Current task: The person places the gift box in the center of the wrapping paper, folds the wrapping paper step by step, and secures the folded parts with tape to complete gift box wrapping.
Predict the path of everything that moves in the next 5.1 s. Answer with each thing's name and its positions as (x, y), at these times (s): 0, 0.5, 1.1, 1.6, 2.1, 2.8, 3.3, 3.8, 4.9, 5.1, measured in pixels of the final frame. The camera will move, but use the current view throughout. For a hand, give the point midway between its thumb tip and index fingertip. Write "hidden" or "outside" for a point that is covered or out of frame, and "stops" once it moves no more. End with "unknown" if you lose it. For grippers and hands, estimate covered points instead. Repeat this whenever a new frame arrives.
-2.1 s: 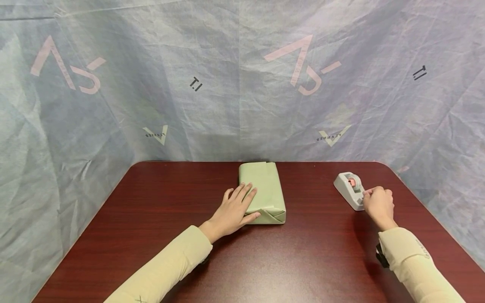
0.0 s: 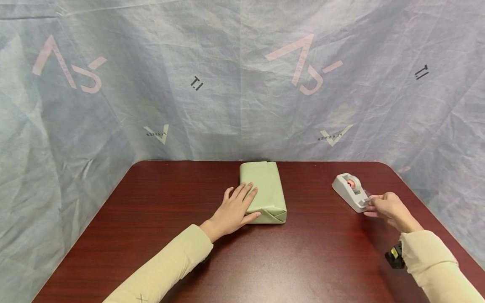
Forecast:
small piece of clear tape: (368, 197) (369, 199) (368, 201) (371, 204) (376, 191) (328, 185) (302, 194) (279, 203) (265, 208) (265, 208)
right hand: (372, 203) (373, 205) (371, 207) (373, 209) (377, 190) (331, 186) (303, 194) (280, 205) (267, 209) (267, 208)

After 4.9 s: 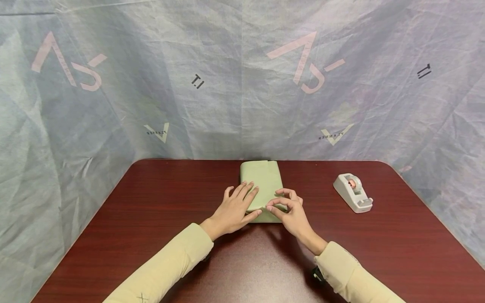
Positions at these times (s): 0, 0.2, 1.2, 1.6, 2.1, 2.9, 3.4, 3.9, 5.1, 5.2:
right hand: (268, 208) (268, 208) (267, 204) (267, 203) (267, 205) (270, 192) (278, 188) (278, 184) (283, 189) (284, 191)

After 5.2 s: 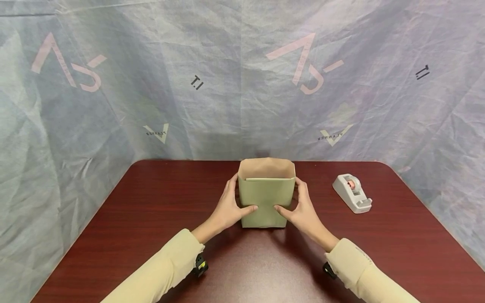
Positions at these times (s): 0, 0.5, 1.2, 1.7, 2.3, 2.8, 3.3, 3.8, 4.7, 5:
left hand: (249, 188) (253, 188) (255, 187) (254, 184) (252, 182) (251, 182) (250, 181) stops
right hand: (283, 191) (279, 190) (278, 187) (280, 184) (281, 181) (281, 181) (280, 182) (280, 184) (286, 189) (283, 185)

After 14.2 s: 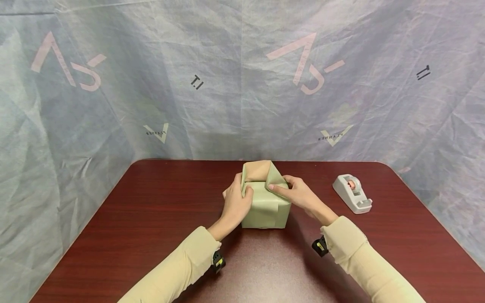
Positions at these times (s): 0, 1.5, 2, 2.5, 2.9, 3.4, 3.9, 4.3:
right hand: (272, 186) (276, 179) (277, 173) (278, 170) (282, 182) (275, 187) stops

